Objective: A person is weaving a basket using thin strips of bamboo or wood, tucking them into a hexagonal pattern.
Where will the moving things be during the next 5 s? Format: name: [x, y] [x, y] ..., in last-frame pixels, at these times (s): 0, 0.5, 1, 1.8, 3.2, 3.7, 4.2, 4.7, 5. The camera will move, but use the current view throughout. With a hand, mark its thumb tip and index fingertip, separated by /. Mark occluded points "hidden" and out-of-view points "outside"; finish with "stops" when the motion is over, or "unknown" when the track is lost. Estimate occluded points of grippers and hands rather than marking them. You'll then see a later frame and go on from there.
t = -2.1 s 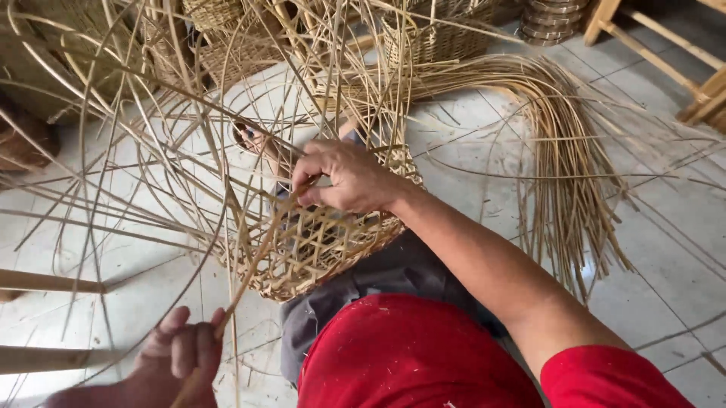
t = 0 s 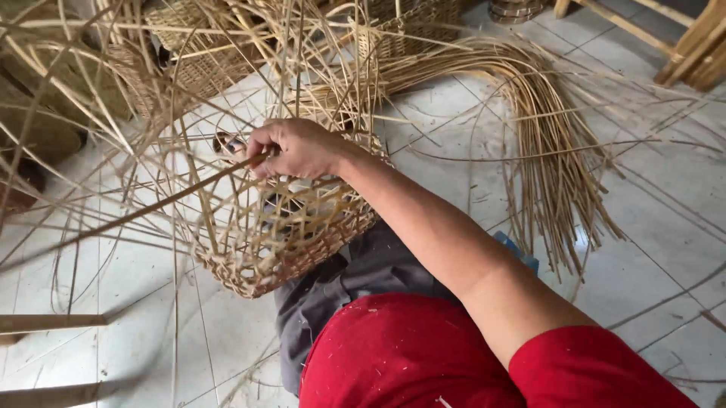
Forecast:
partly woven bamboo basket with long loose strips: [284, 218] [283, 211] [290, 219] [292, 241] [308, 219] [309, 230] [308, 230] [303, 233] [302, 237]
right hand: [258, 176]/[253, 165] [251, 161]/[253, 152] [248, 157]/[251, 162] [250, 216]/[258, 209] [282, 145]/[274, 170] [280, 134]/[272, 149] [272, 138]/[280, 161] [291, 175]/[290, 185] [302, 202]/[308, 203]

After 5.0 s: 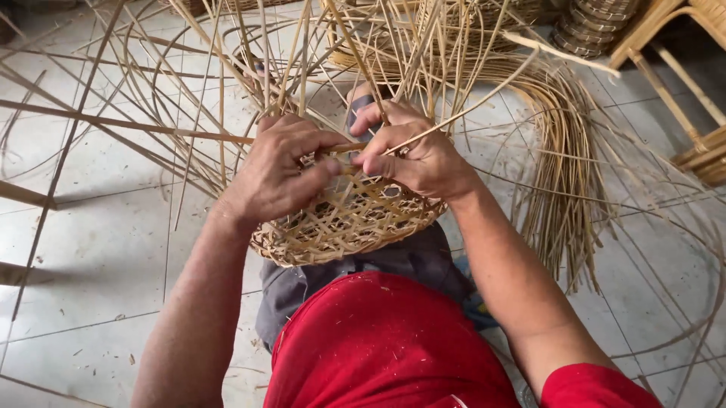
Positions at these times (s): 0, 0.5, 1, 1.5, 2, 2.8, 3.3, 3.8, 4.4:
left hand: [342, 167]/[343, 151] [319, 142]/[321, 142] [327, 154]/[334, 165] [364, 201]/[335, 173] [364, 195]/[344, 165] [360, 194]/[337, 169] [358, 191]/[337, 169] [352, 170]/[341, 178] [340, 145]/[328, 164]
right hand: [361, 168]/[361, 171] [356, 164]/[355, 167] [349, 130]/[355, 151] [332, 137]/[352, 143] [359, 159]/[362, 156] [324, 123]/[347, 133] [319, 125]/[344, 134] [354, 106]/[360, 124] [466, 96]/[410, 119]

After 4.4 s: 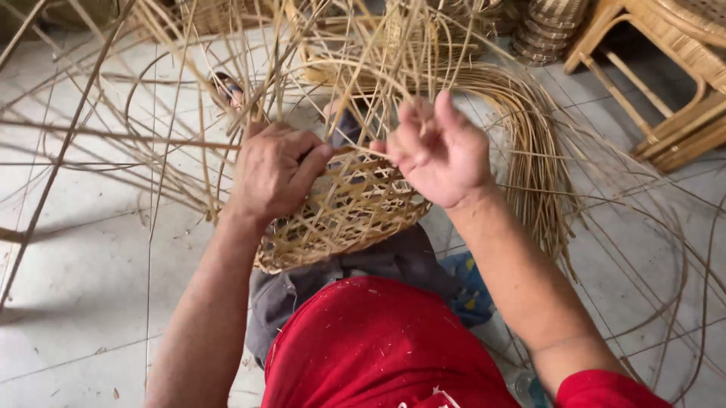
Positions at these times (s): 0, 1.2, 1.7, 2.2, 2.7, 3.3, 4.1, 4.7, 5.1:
partly woven bamboo basket with long loose strips: [338, 204] [324, 206] [339, 207] [330, 215] [332, 211] [325, 210] [338, 209] [333, 214] [333, 218]
left hand: [329, 151]/[317, 171] [316, 143]/[307, 168] [328, 151]/[309, 163] [334, 185]/[317, 166] [340, 189]/[325, 163] [339, 183]/[306, 165] [330, 183]/[306, 189] [324, 190]/[302, 199] [334, 201]/[303, 195]
right hand: [448, 98]/[396, 122] [331, 142]/[332, 139] [324, 165]/[315, 116] [334, 181]/[316, 133] [335, 175]/[319, 147] [338, 163]/[322, 138] [330, 172]/[332, 167] [325, 184]/[329, 174] [328, 189]/[313, 156]

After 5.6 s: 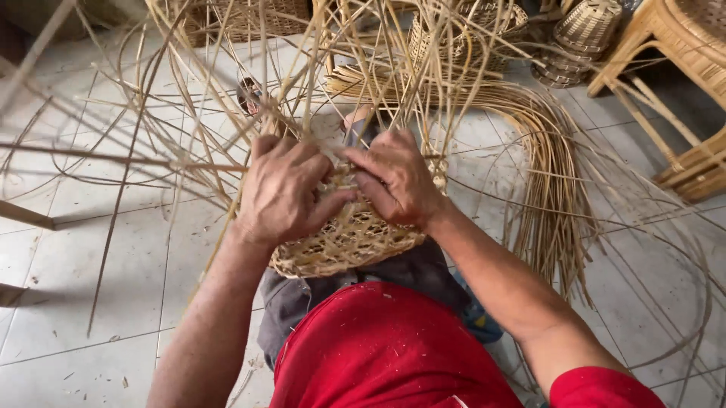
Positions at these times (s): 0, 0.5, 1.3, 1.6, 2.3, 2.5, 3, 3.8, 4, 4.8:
partly woven bamboo basket with long loose strips: [344, 215] [349, 218] [339, 222] [340, 220] [342, 221] [348, 223] [360, 226] stops
left hand: [355, 192]/[322, 182] [350, 207]/[321, 189] [349, 201]/[324, 189] [352, 207]/[327, 180] [343, 215]/[302, 181] [357, 224]/[313, 182] [359, 217]/[321, 190] [375, 217]/[331, 194] [360, 240]/[325, 194] [381, 231]/[326, 201]
right hand: [358, 173]/[337, 145] [364, 178]/[332, 147] [342, 195]/[321, 179] [341, 186]/[321, 168] [345, 187]/[328, 181] [364, 187]/[352, 186] [373, 180]/[361, 180] [376, 182]/[364, 183] [349, 216]/[335, 184] [378, 185]/[357, 179]

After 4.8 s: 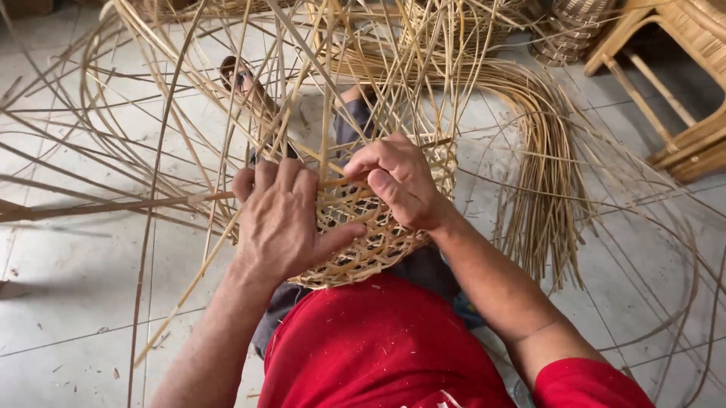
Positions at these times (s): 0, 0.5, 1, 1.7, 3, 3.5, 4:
partly woven bamboo basket with long loose strips: [349, 221] [353, 216] [337, 204] stops
left hand: [372, 224]/[314, 193] [349, 226]/[295, 194] [383, 207]/[330, 181] [370, 202]/[331, 179] [369, 204]/[339, 156] [363, 202]/[339, 154] [368, 203]/[343, 169]
right hand: [369, 179]/[346, 171] [450, 179]/[468, 139] [444, 184]/[446, 167] [358, 196]/[357, 142] [350, 187]/[354, 157] [344, 207]/[351, 152] [356, 189]/[374, 154]

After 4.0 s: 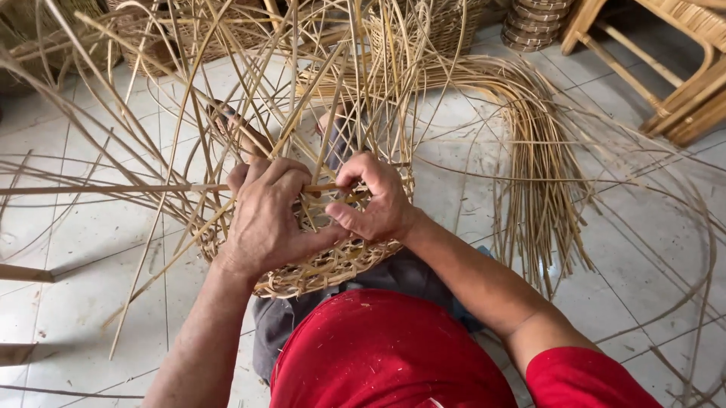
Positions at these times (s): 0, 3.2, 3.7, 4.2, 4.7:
partly woven bamboo basket with long loose strips: [309, 229] [293, 222] [310, 228] stops
left hand: [336, 223]/[307, 195] [273, 377]/[293, 366] [227, 204]/[229, 177] [304, 103]/[311, 134] [324, 107]/[299, 100]
right hand: [322, 212]/[336, 176] [318, 173]/[325, 183] [318, 179]/[318, 187] [313, 174]/[309, 181] [311, 174]/[309, 182]

